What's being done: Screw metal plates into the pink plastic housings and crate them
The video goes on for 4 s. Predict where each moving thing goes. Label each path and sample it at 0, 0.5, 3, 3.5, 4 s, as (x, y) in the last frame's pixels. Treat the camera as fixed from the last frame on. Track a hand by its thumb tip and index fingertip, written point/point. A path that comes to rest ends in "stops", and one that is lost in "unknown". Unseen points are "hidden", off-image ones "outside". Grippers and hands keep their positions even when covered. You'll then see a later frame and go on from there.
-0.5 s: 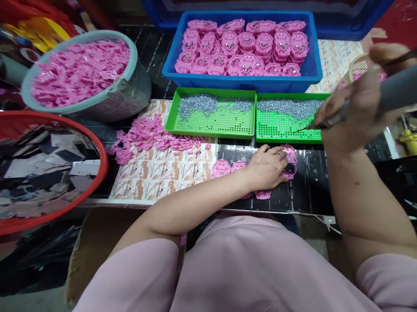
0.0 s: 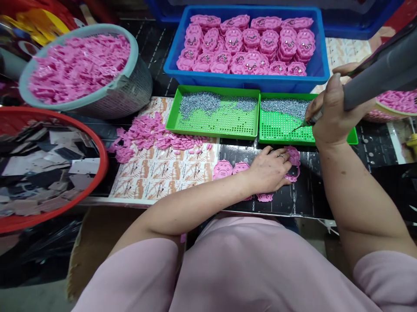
grey electric screwdriver: (364, 85) (378, 155) hidden hidden (361, 84)
pink housing with dark plate: (291, 164) (290, 163) (301, 167) stops
pink housing with dark plate: (265, 195) hidden (264, 182) (275, 168) (275, 165)
left hand: (291, 181)/(288, 166) (289, 188)/(295, 172) (268, 193)/(267, 184) (274, 179)/(273, 173) (276, 176)/(272, 171)
right hand: (335, 74)/(336, 73) (364, 131)/(370, 114) unknown

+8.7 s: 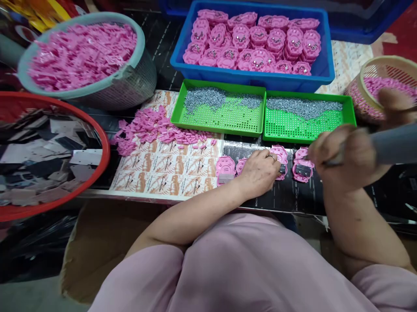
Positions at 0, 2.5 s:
left hand: (278, 172)/(274, 168) (279, 180)/(282, 161)

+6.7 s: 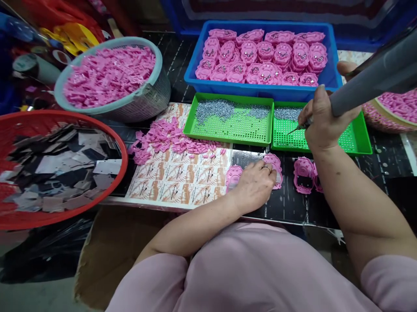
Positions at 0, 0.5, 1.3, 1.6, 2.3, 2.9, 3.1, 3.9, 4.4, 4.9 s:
grey electric screwdriver: (357, 88) (338, 92) (351, 167) (345, 167) (353, 173) (356, 189) (363, 182) (372, 176) (351, 174) (346, 174)
left hand: (275, 181)/(271, 177) (274, 181)/(272, 177) (277, 180)/(272, 177) (278, 180)/(272, 177) (281, 183)/(275, 172) (283, 181)/(279, 181) (281, 183)/(277, 170) (277, 183)/(274, 175) stops
right hand: (319, 89)/(338, 72) (305, 88)/(319, 79) (326, 158)/(334, 155) (319, 160)/(327, 151) (336, 161)/(325, 181) (348, 179)/(326, 195) (345, 172)/(332, 185) (352, 167)/(340, 181) (324, 165)/(348, 144) (316, 163)/(321, 158)

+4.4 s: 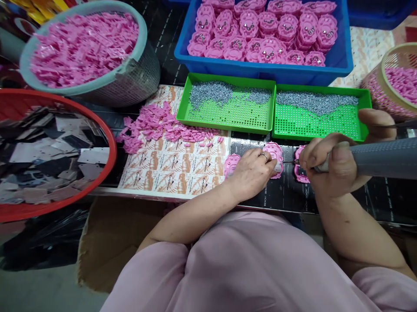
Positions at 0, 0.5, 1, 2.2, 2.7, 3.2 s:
grey electric screwdriver: (367, 159) (359, 159) (369, 169) (365, 158) hidden hidden
right hand: (335, 150)/(367, 124) (325, 148)/(331, 143) (357, 157)/(329, 178) (332, 148)/(361, 120) unknown

